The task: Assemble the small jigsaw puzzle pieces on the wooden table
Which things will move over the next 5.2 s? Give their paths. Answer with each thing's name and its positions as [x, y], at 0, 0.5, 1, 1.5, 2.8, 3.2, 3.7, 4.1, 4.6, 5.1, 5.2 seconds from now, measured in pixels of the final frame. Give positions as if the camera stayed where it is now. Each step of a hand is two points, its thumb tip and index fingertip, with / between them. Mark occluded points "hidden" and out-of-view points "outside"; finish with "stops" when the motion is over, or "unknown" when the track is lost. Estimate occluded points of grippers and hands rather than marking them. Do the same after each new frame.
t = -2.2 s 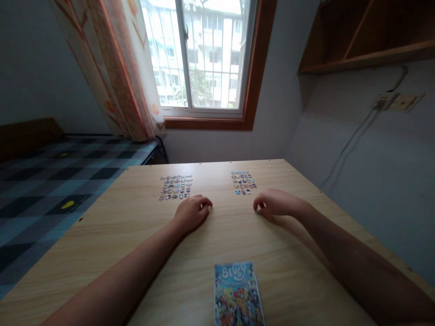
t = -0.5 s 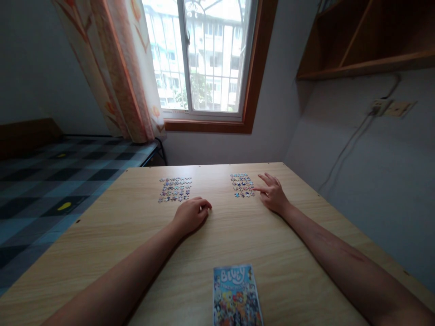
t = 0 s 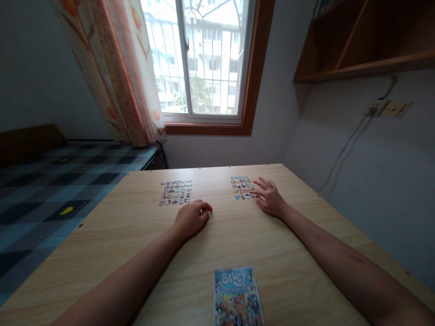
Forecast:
right hand: [258, 197]/[250, 194] [256, 199]/[248, 197] [249, 204]/[240, 198] [249, 204]/[240, 197] [239, 197]/[236, 192] [242, 196]/[238, 193] [242, 196]/[239, 195] [241, 197]/[237, 192] [240, 195]/[237, 188] [235, 192]/[234, 188] [236, 192]/[235, 189]

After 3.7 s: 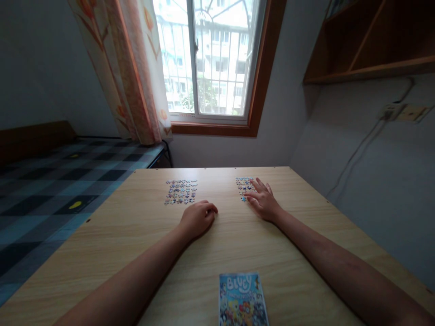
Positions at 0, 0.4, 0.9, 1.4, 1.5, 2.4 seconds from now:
right hand: [248, 198]/[244, 196] [246, 198]/[243, 193] [245, 197]/[242, 189] [240, 193]/[239, 189] [241, 193]/[240, 190] [244, 190]/[243, 183]

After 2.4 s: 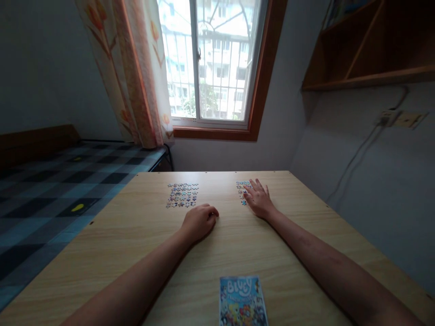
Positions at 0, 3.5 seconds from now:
left hand: [213, 216]/[218, 218] [201, 227]/[198, 231]

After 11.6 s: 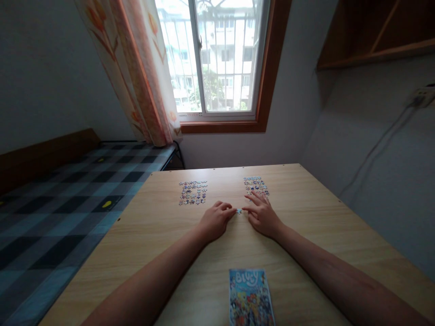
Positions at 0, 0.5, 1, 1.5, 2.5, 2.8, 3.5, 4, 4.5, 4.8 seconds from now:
small multicolored puzzle piece: hidden hidden hidden hidden hidden hidden [196, 190] [217, 188] [237, 217] [237, 221]
left hand: [231, 215]/[238, 213] [230, 216]/[238, 213] [229, 216]/[232, 218] [191, 183]/[191, 185] [197, 190]/[196, 191] [197, 191]/[196, 191] [196, 192]/[196, 191] [216, 190]/[217, 189] [234, 219]/[240, 215] [233, 219]/[236, 218]

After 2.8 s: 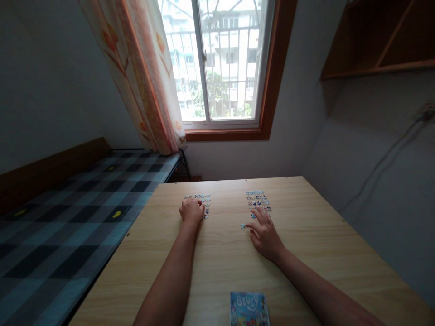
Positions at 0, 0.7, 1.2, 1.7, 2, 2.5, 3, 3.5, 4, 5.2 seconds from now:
small multicolored puzzle piece: hidden [201, 204] [221, 205] [240, 234] [241, 238] [242, 237] [243, 232] stops
left hand: [203, 204]/[201, 205] [201, 205]/[201, 205] [220, 207]/[221, 205] [238, 236]/[244, 232] [237, 237]/[239, 235] [238, 237]/[240, 237] [240, 232]/[241, 231] [241, 231]/[243, 231] [243, 231]/[243, 233] [245, 233]/[245, 235]

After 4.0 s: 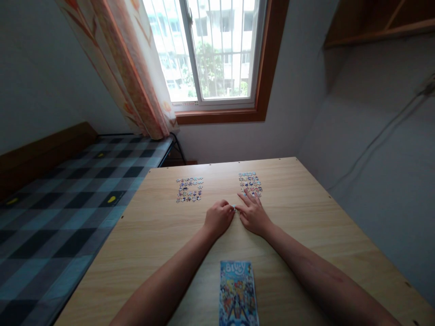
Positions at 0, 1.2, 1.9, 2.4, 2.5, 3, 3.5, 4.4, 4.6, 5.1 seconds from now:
left hand: [233, 211]/[233, 212] [234, 212]/[235, 213] [236, 212]/[236, 212] [234, 210]/[235, 207] [232, 209]/[233, 206] [235, 212]/[235, 209] [234, 213]/[235, 213] [211, 198]/[207, 191] [209, 196]/[202, 188] [218, 200]/[219, 201]

